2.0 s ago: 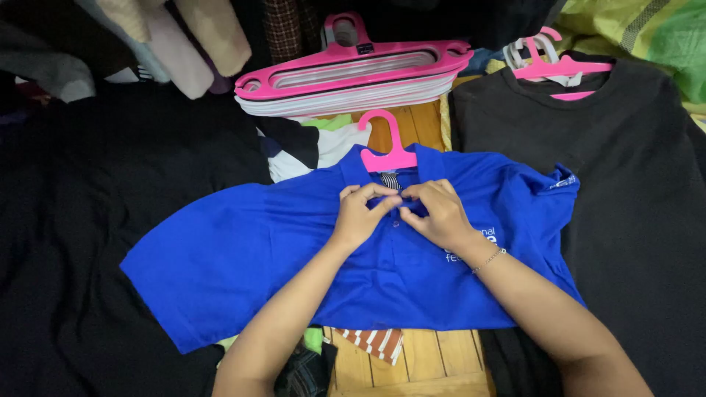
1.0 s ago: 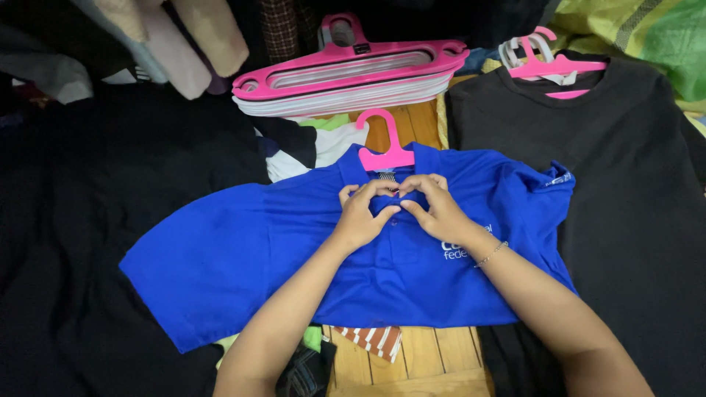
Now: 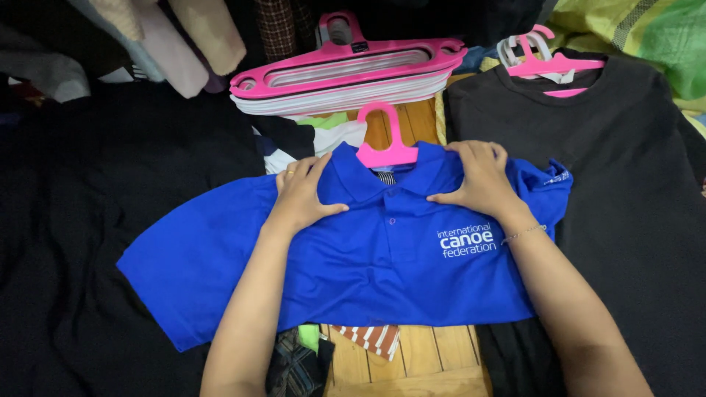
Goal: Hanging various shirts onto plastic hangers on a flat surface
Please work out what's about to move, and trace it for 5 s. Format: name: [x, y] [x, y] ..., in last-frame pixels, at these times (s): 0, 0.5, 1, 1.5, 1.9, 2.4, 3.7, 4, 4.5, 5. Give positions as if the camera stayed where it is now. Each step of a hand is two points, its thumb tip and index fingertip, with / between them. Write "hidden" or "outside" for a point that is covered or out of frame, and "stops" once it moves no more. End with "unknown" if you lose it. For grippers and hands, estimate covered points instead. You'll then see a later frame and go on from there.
left hand: [345, 211]/[328, 153] [375, 192]/[388, 171] [381, 198]/[396, 178] [387, 199]/[394, 186] [389, 192]/[383, 192] [391, 202]/[397, 192] [385, 208]/[391, 197] [384, 209]/[392, 196] [386, 213]/[394, 196] [348, 206]/[330, 147]
right hand: [434, 199]/[447, 147] [416, 180]/[410, 160] [399, 188]/[398, 187] [402, 188]/[399, 188] [399, 192]/[398, 195] [396, 221]/[397, 214] [395, 223]/[397, 219] [396, 221]/[398, 217] [403, 206]/[407, 205] [431, 180]/[435, 158]

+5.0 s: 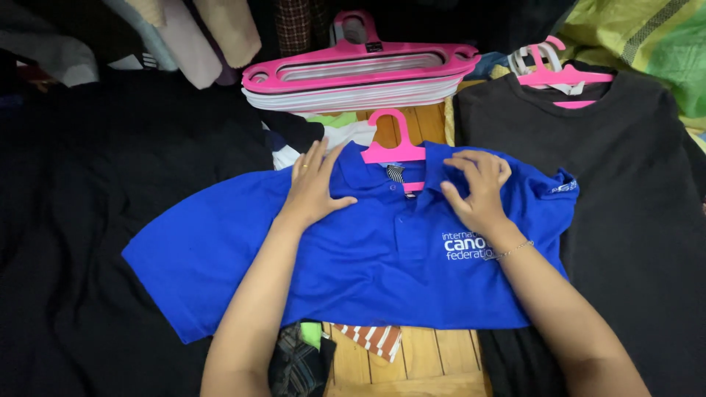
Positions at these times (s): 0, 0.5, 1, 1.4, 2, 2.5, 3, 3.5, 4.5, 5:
blue polo shirt: [383, 254] [383, 248] [384, 239] [390, 238] [493, 230] [551, 219] [576, 176] [549, 165] [567, 168] [541, 166]
pink plastic hanger: [396, 152] [396, 144] [385, 127] [389, 135] [516, 109] [582, 122] [617, 54] [574, 49] [562, 71] [557, 75]
left hand: [355, 205]/[341, 145] [354, 203]/[332, 144] [345, 190]/[318, 139] [347, 192]/[324, 141] [449, 182]/[441, 115] [527, 172]/[512, 117] [556, 119]/[547, 50] [539, 109]/[513, 54] [540, 112]/[513, 68] [547, 266]/[589, 244]
right hand: [441, 183]/[446, 162] [456, 164]/[465, 149] [518, 209]/[524, 183] [489, 233]/[498, 220] [631, 240]/[618, 201] outside outside outside outside [675, 194]/[703, 177]

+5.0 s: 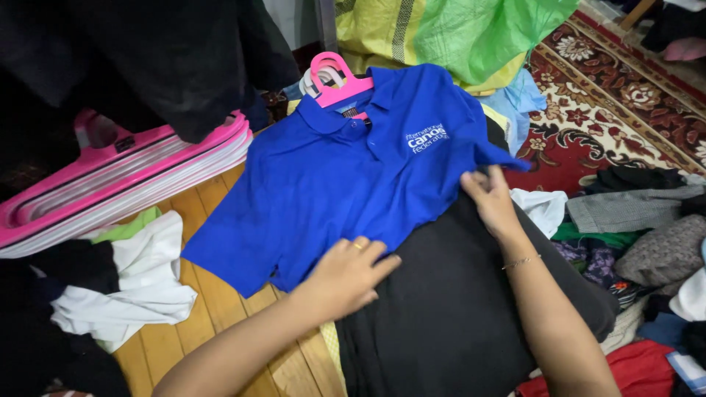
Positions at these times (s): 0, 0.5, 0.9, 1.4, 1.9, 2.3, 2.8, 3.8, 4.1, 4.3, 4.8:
blue polo shirt: [359, 185] [354, 177] [357, 181] [361, 181] [377, 198] [397, 236] [419, 279] [397, 249] [409, 264] stops
left hand: [374, 296]/[398, 261] [271, 173]/[281, 169] [338, 265]/[344, 219] [335, 239]/[339, 214] [331, 249]/[342, 230] [439, 383]/[455, 338] outside [493, 371]/[505, 344] [405, 253]/[387, 218] [381, 224]/[355, 196] [357, 184]/[338, 161]
right hand: [464, 175]/[480, 150] [415, 130]/[416, 122] [409, 236]/[399, 187] [484, 177]/[465, 168] [569, 179]/[554, 168] [624, 233]/[598, 216] [672, 317]/[653, 294] [594, 268]/[590, 248] [446, 238]/[441, 217] [413, 217]/[408, 191] [366, 178]/[379, 143]

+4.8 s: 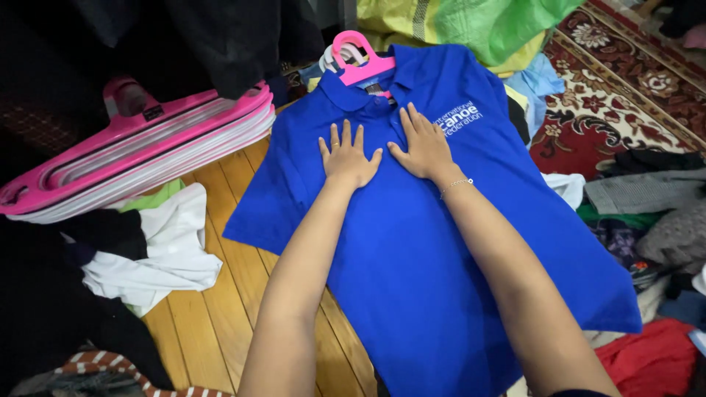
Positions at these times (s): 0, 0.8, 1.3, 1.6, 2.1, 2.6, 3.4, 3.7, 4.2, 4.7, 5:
blue polo shirt: [425, 226] [425, 226] [452, 214] [455, 223] [455, 225] [442, 217] [442, 217] [442, 217] [442, 217] hidden hidden
black collared shirt: [31, 309] [31, 309] [31, 309] [31, 309] [31, 309] [31, 309] [31, 309] [31, 309] [31, 309] outside outside
left hand: [380, 150]/[359, 129] [321, 152]/[325, 137] [252, 205]/[238, 207] [220, 158]/[215, 162] [370, 194]/[350, 167] [370, 218]/[342, 180] [243, 242]/[221, 226] outside outside outside outside
right hand: [388, 144]/[401, 110] [385, 124]/[401, 103] [312, 205]/[318, 167] [313, 203]/[321, 165] [403, 129]/[394, 125] [338, 182]/[338, 162] [225, 204]/[240, 193] [56, 306]/[25, 267] outside outside/[4, 264] outside

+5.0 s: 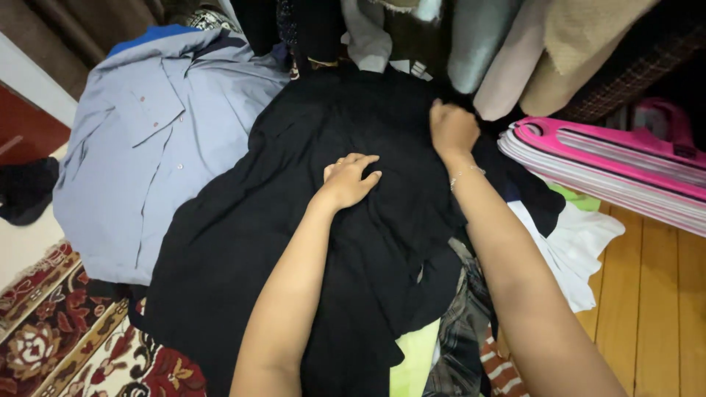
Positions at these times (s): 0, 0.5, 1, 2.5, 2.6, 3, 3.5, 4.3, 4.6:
black collared shirt: [320, 232] [323, 230] [323, 232] [321, 244] [320, 242] [329, 239] [326, 242] [318, 264] [316, 286]
orange and white striped shirt: [499, 369] [499, 369] [499, 369] [499, 369] [499, 369] [426, 111] [410, 122] [386, 136] [344, 147]
left hand: [378, 174]/[378, 160] [377, 175]/[377, 159] [378, 174]/[378, 158] [345, 147]/[348, 141] [348, 147]/[349, 140] [325, 151]/[324, 142] [294, 129]/[305, 136] [286, 172]/[269, 173] [167, 214]/[184, 211]
right hand: [435, 103]/[441, 118] [453, 109]/[463, 104] [456, 108]/[457, 104] [388, 138]/[379, 133] [386, 139]/[372, 135] [464, 86]/[463, 79] [406, 132]/[417, 108] [406, 136]/[420, 122] [406, 137]/[420, 123]

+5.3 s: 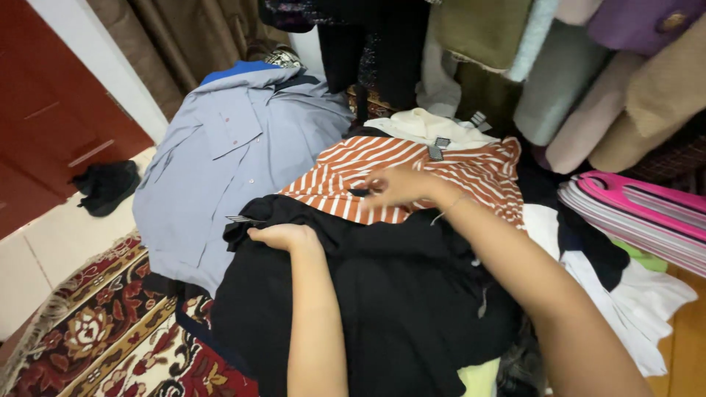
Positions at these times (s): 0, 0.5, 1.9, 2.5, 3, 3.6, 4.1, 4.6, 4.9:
black collared shirt: [370, 303] [358, 283] [369, 315] [378, 342] outside outside outside outside outside
orange and white striped shirt: [408, 182] [433, 173] [395, 237] stops
left hand: [244, 222]/[256, 221] [237, 219]/[257, 224] [237, 236]/[255, 211] [225, 237]/[221, 220] [420, 223]/[395, 184] [619, 295]/[588, 299] [566, 307]/[592, 264] [542, 195]/[526, 176] [596, 277]/[555, 253]
right hand: [360, 208]/[364, 187] [373, 137]/[376, 143] [494, 296]/[495, 277] [541, 374]/[525, 346] outside outside outside outside outside

